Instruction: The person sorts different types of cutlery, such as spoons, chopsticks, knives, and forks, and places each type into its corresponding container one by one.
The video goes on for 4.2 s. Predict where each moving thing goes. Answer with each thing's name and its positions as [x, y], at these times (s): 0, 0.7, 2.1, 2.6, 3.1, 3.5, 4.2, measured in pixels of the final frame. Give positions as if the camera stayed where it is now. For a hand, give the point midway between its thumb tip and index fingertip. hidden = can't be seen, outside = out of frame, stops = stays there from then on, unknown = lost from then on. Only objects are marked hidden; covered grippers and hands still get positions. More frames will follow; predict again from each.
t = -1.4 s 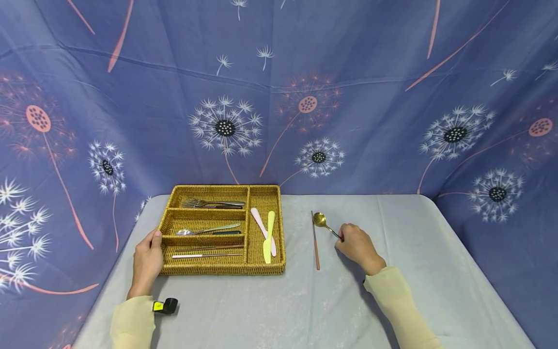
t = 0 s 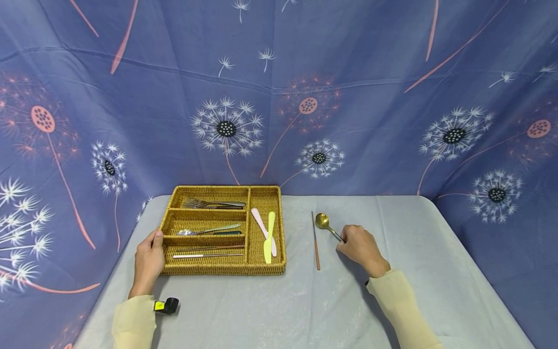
gold spoon with dark handle: [332, 231] [306, 213] [222, 212] [212, 221] [209, 224] [212, 225] [214, 226]
right hand: [352, 246] [325, 227] [242, 216] [230, 222] [226, 223] [232, 225] [270, 229]

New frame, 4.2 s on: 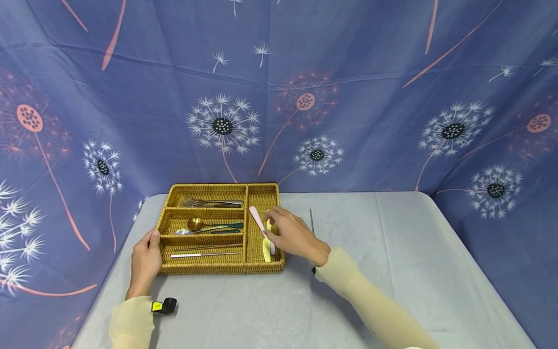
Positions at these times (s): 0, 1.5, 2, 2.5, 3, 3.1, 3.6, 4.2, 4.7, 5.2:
metal chopstick with pink handle: [312, 229] [313, 234] [316, 235] [321, 240] [327, 246] [327, 247] [302, 241] [243, 240] [207, 247] hidden
right hand: [268, 228] [321, 246] [326, 247] [333, 253] [341, 259] [341, 259] [318, 252] [264, 245] [236, 246] unknown

